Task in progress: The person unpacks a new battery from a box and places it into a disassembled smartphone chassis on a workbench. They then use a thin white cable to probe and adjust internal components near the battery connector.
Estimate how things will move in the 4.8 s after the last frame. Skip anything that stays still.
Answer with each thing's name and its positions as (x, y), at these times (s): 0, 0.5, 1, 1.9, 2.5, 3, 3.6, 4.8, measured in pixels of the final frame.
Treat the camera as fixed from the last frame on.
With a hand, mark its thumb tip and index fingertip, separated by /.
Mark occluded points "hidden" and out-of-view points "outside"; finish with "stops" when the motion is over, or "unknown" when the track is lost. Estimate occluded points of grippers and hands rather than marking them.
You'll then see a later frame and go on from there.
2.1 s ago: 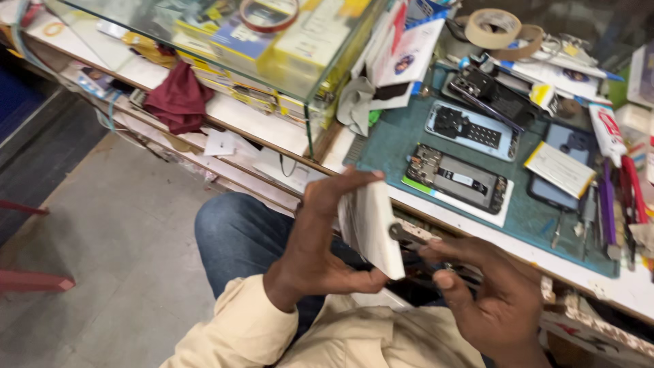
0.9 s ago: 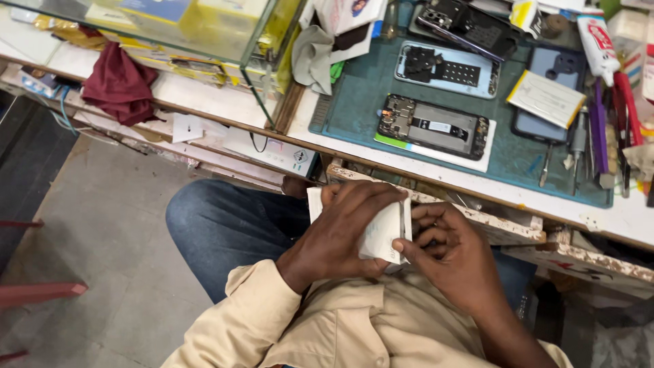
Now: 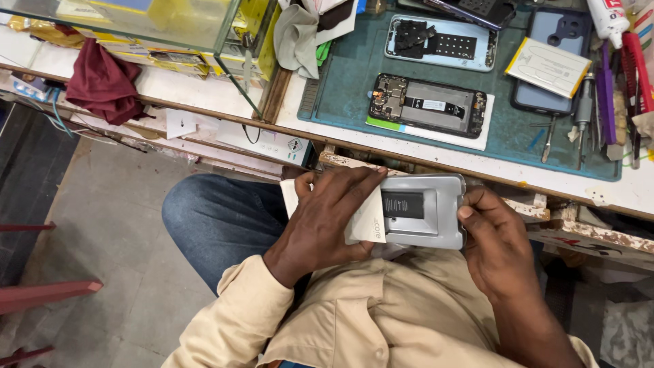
white cardboard battery box: (337, 211) (323, 211) (335, 202) (333, 226) (360, 235) (354, 245) (337, 243) (320, 239)
grey plastic battery tray: (414, 211) (419, 203) (448, 205) (477, 214) (469, 201) (452, 202) (434, 200) (413, 215)
black L-shaped phone battery: (399, 204) (407, 202) (428, 202) (456, 211) (452, 199) (436, 206) (437, 242) (404, 214)
left hand: (368, 249)/(381, 169) (360, 249)/(372, 171) (350, 240)/(351, 161) (346, 260)/(340, 186) (399, 183)/(411, 204) (391, 200)/(398, 215) (370, 196)/(380, 208) (350, 181)/(361, 195)
right hand: (464, 208)/(459, 208) (487, 200)/(476, 193) (487, 210)/(506, 195) (518, 220)/(531, 208) (493, 213)/(556, 181) (458, 216)/(478, 195) (474, 237)/(470, 220) (451, 229)/(441, 196)

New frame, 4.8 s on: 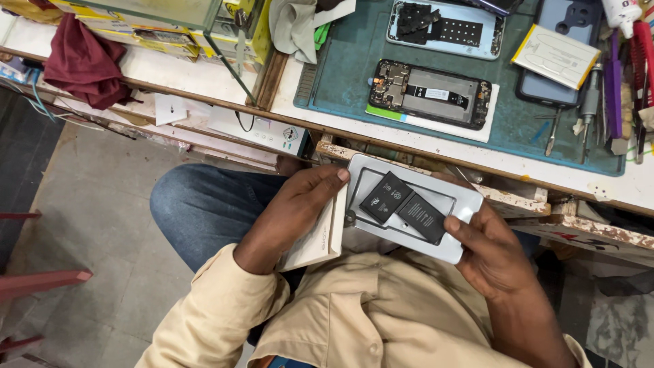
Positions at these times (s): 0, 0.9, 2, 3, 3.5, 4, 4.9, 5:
white cardboard battery box: (317, 231) (292, 221) (283, 225) (280, 220) (285, 221) (289, 218) (298, 218) (294, 216)
grey plastic battery tray: (413, 208) (409, 206) (368, 216) (367, 198) (362, 198) (333, 199) hidden hidden
black L-shaped phone battery: (404, 205) (403, 204) (364, 217) (363, 201) (358, 201) hidden hidden hidden
left hand: (348, 172)/(360, 186) (306, 194)/(312, 181) (301, 182)/(291, 198) (325, 249)/(326, 192) (328, 251)/(329, 200) (327, 241)/(308, 182) (328, 245)/(306, 176) (328, 238)/(303, 171)
right hand: (451, 223)/(441, 188) (429, 215)/(434, 187) (378, 225)/(394, 207) (379, 202)/(389, 161) (372, 202)/(380, 146) (330, 227)/(345, 191) (327, 221)/(329, 206) (326, 214)/(328, 207)

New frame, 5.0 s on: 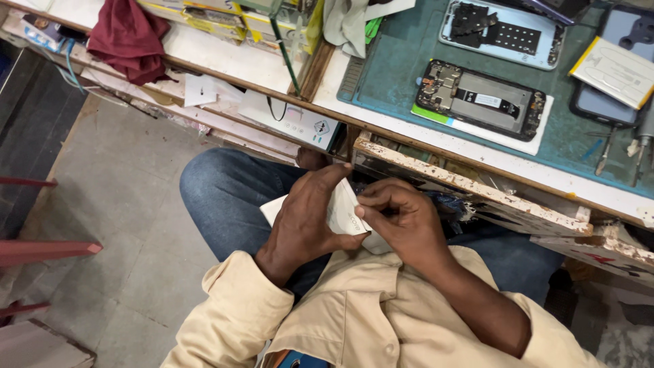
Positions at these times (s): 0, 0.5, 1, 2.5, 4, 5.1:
white cardboard battery box: (329, 211) (375, 197) outside hidden hidden hidden
left hand: (362, 235)/(345, 166) (411, 221)/(382, 160) (545, 229)/(604, 119) outside (430, 154)/(483, 143) (483, 104)/(451, 98)
right hand: (359, 211)/(362, 205) (400, 213)/(409, 203) outside outside (597, 220)/(590, 198) outside

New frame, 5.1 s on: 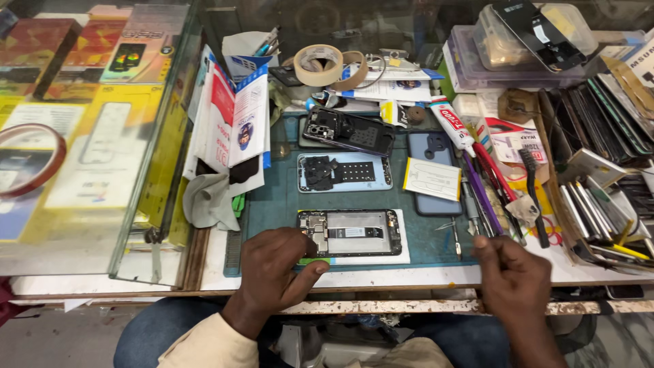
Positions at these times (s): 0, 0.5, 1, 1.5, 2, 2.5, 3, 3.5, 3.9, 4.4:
thin white tape ring: (366, 70) (366, 70) (366, 70) (368, 44) (371, 14) (384, 118) (382, 277) (382, 305) (385, 301) (381, 311)
left hand: (331, 260)/(309, 256) (305, 219)/(299, 198) (312, 229)/(307, 201) (317, 232)/(314, 208) (318, 230)/(313, 206) (317, 230)/(310, 196) (350, 285)/(359, 285) (369, 313)/(370, 311) (363, 306)/(366, 313) (370, 316)/(365, 319)
right hand: (479, 241)/(478, 248) (466, 180)/(467, 177) (442, 90)/(462, 88) (370, 86)/(361, 80) (403, 10)/(380, 11) (416, 117)/(415, 106) (411, 278)/(408, 264) (398, 313)/(400, 299) (400, 310)/(401, 287) (388, 320)/(389, 305)

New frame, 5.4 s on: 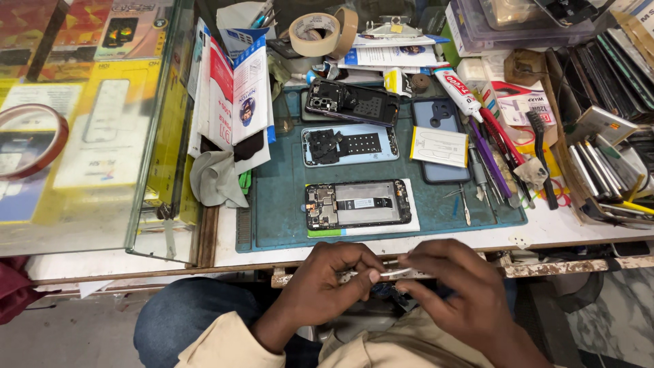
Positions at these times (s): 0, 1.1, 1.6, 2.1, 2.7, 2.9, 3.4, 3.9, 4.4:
right hand: (405, 284)/(408, 260) (415, 279)/(416, 268) (408, 278)/(407, 266) (402, 282)/(401, 265) (423, 260)/(419, 250) (414, 271)/(415, 250) (416, 272)/(414, 262) (399, 286)/(397, 266) (410, 277)/(409, 264)

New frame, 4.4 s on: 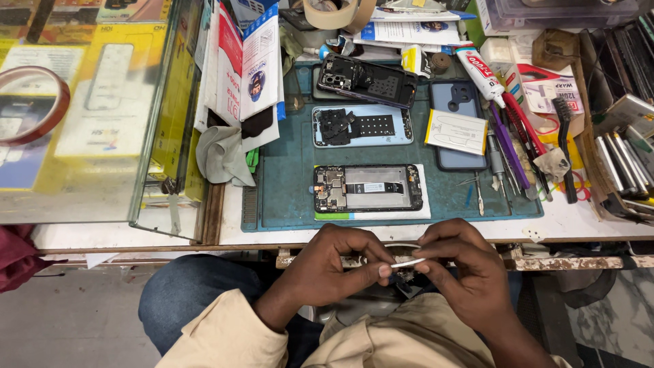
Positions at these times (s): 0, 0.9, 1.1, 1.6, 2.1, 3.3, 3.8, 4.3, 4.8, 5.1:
thin white tape ring: (401, 255) (390, 246) (386, 242) (383, 239) (386, 242) (385, 241) (380, 237) (394, 254) (369, 245) (377, 220)
left hand: (389, 271)/(392, 268) (398, 276)/(402, 268) (403, 276)/(404, 265) (405, 275)/(401, 268) (402, 274)/(403, 263) (404, 269)/(403, 260) (402, 269)/(401, 260) (405, 286)/(404, 259) (366, 264)/(379, 248) (349, 230)/(361, 215)
right hand: (420, 265)/(420, 253) (414, 272)/(421, 261) (416, 271)/(422, 261) (418, 271)/(421, 260) (416, 267)/(424, 258) (417, 265)/(426, 251) (417, 264)/(420, 251) (432, 264)/(436, 258) (431, 258)/(435, 255) (422, 229)/(425, 227)

